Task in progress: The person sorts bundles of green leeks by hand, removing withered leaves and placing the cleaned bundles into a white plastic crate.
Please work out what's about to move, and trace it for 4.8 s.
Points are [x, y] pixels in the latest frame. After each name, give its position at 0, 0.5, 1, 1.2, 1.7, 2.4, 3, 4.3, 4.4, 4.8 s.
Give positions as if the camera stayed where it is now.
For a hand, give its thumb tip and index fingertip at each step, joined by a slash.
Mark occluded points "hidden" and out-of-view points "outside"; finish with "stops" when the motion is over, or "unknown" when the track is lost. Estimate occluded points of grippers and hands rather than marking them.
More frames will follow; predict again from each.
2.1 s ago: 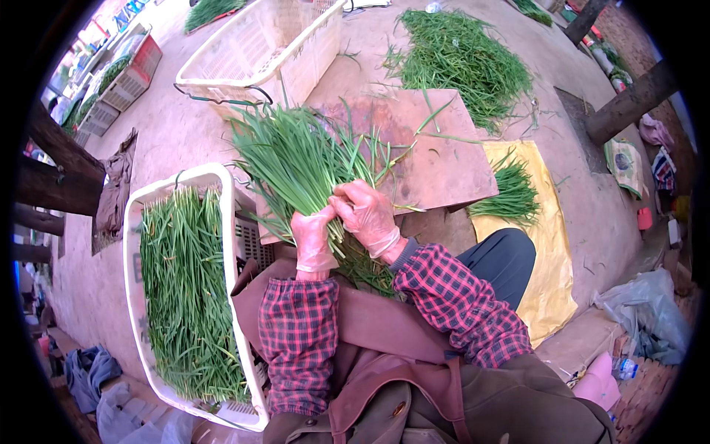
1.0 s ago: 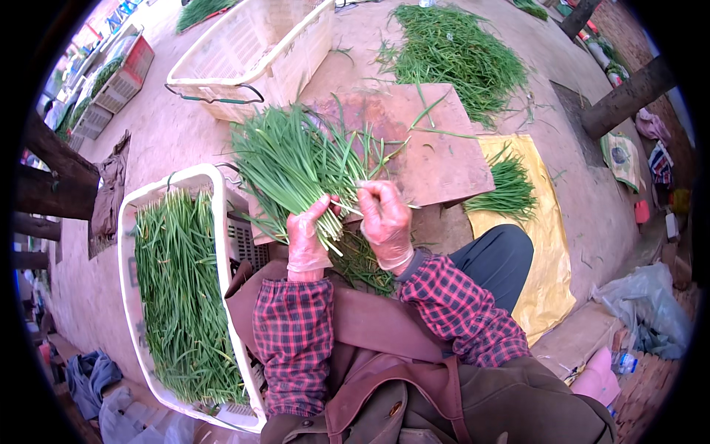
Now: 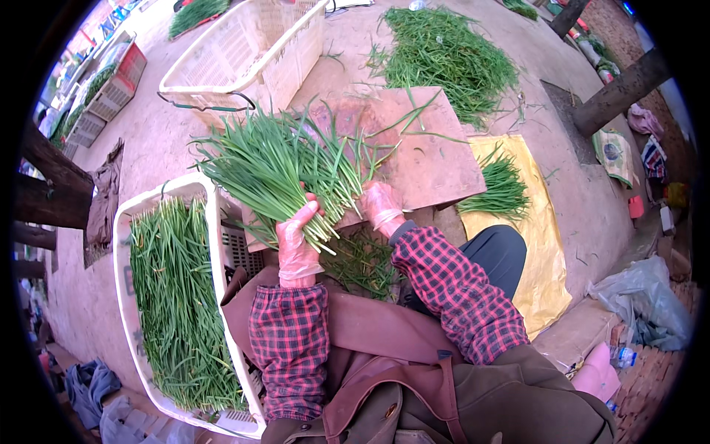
right hand: [363, 197]/[367, 195] [373, 188]/[374, 183] [342, 221]/[341, 211] [339, 227]/[340, 216] [382, 166]/[379, 166] [404, 153]/[405, 156] [354, 202]/[353, 194] [388, 181]/[392, 172] [363, 209]/[368, 205] [368, 210]/[375, 209]

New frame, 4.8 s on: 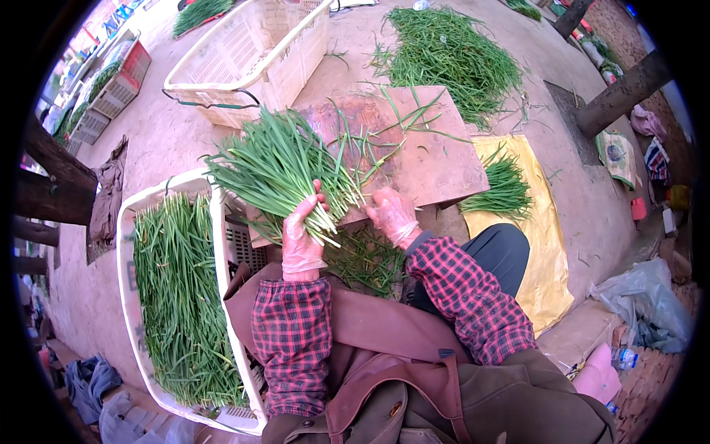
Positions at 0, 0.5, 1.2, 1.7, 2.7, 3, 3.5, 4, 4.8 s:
bunch of green leeks: [276, 174] [273, 179] [276, 174] [262, 179] [273, 174] [282, 177] [265, 170] [268, 172] [290, 170]
left hand: [313, 198]/[316, 184] [308, 197]/[305, 180] [318, 197]/[319, 187] [300, 193]/[301, 188] [314, 194]/[315, 189] [316, 196]/[318, 190] [308, 199]/[307, 190] [309, 199]/[311, 189] [319, 203]/[329, 187]
right hand: [372, 207]/[378, 206] [404, 155]/[405, 156] [350, 218]/[352, 214] [383, 197]/[384, 195] [377, 188]/[376, 179] [347, 223]/[341, 213] [352, 199]/[357, 201] [418, 147]/[420, 139] [347, 222]/[343, 187]

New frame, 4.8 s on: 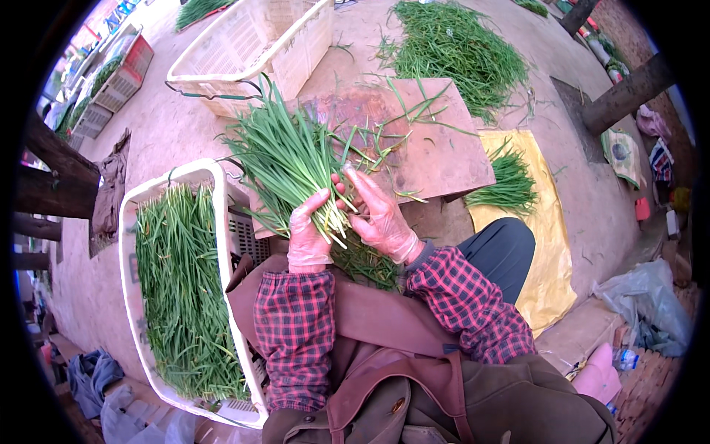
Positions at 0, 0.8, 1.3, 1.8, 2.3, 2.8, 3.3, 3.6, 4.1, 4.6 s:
bunch of green leeks: [294, 161] [270, 161] [270, 165] [273, 164] [279, 160] [337, 138] [252, 154] stops
left hand: [323, 194]/[333, 178] [318, 187]/[319, 175] [315, 187]/[317, 178] [319, 188]/[320, 177] [324, 190]/[323, 177] [354, 205]/[345, 186] [291, 194]/[287, 183] [296, 187]/[290, 176] [293, 183]/[292, 174] [297, 183]/[296, 172]
right hand: [352, 213]/[347, 178] [335, 224]/[332, 216] [367, 252]/[374, 251] [348, 240]/[347, 238] [345, 243]/[352, 245] [355, 210]/[353, 167] [377, 161]/[370, 160] [388, 89]/[385, 79] [378, 136]/[378, 138] [398, 132]/[393, 137]

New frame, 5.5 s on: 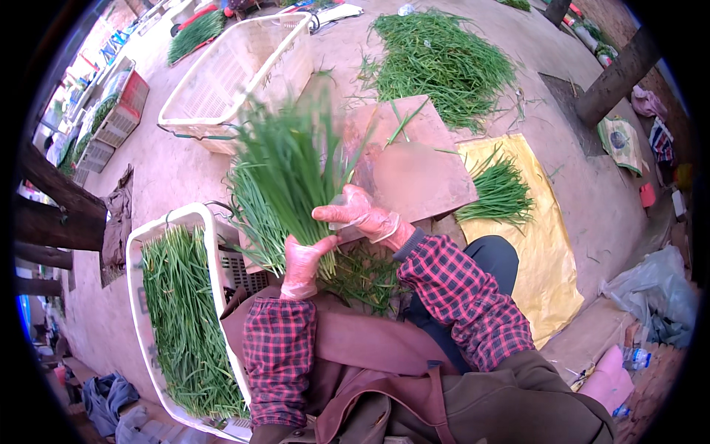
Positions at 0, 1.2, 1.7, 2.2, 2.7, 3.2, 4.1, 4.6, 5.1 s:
bunch of green leeks: [292, 183] [366, 189] [319, 283] [320, 292] [307, 291] [309, 293] [304, 311] [307, 313] [309, 314]
left hand: [333, 235]/[325, 219] [364, 276]/[335, 215] [289, 345]/[284, 305] [285, 354]/[284, 308] [267, 342]/[266, 304] [263, 339]/[266, 302] [246, 353]/[253, 325] [252, 351]/[260, 324] [258, 359]/[259, 332]
right hand: [317, 216]/[312, 193] [355, 226]/[348, 207] [425, 214]/[423, 202] [355, 286]/[353, 281] [391, 241]/[385, 226] [344, 251]/[341, 248] [359, 299]/[363, 303] [356, 301]/[348, 291] [372, 251]/[372, 253]

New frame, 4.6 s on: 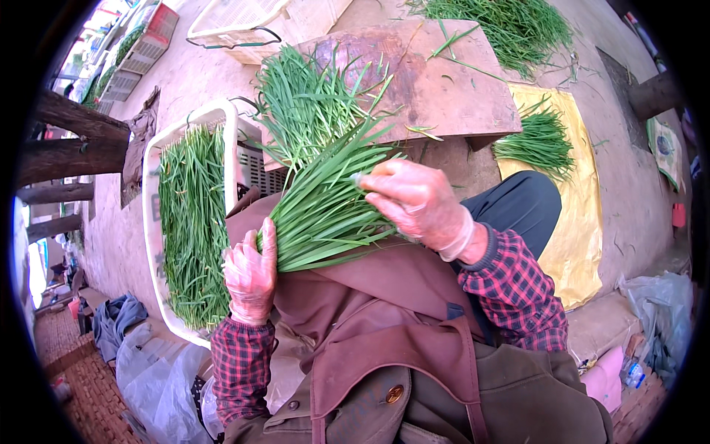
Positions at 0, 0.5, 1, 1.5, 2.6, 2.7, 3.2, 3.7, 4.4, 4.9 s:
bunch of green leeks: [319, 211] [322, 213] [310, 226] [317, 234] [320, 242] [321, 244] [321, 261] [309, 247] stops
left hand: [254, 249]/[266, 217] [259, 259]/[263, 226] [268, 284]/[261, 251] [270, 287]/[269, 250] [305, 321]/[304, 309] [305, 321]/[304, 309] [309, 319]/[309, 302] stops
right hand: [376, 196]/[368, 181] [402, 144]/[402, 146] [423, 151]/[423, 153] [358, 220]/[384, 200] [418, 142]/[414, 141] [395, 159]/[387, 153] [331, 229]/[330, 222] [392, 181]/[390, 175] [350, 242]/[364, 231] [349, 219]/[357, 221]

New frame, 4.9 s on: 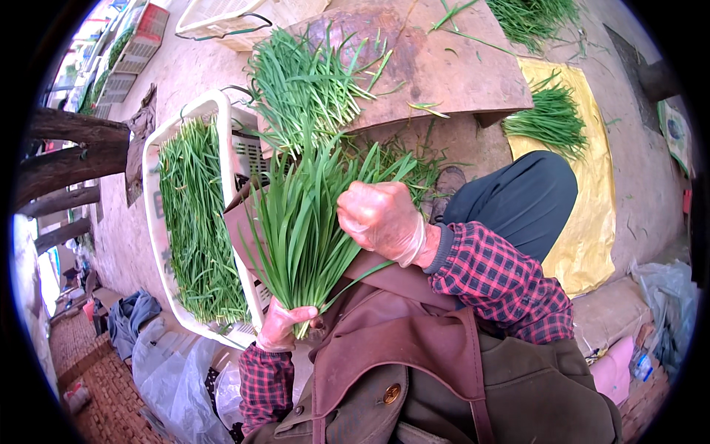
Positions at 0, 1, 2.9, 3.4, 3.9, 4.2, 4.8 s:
bunch of green leeks: [307, 233] [301, 234] [288, 212] [294, 212] [295, 211] stops
left hand: [318, 312]/[315, 289] [270, 286]/[263, 265] [259, 270]/[242, 249] [260, 268]/[253, 244] [258, 268]/[254, 241] stops
right hand: [351, 206]/[359, 208] [383, 147]/[384, 145] [347, 221]/[333, 206] [333, 207]/[320, 190] [334, 213]/[340, 206] [338, 211]/[338, 197] [331, 209]/[336, 192]

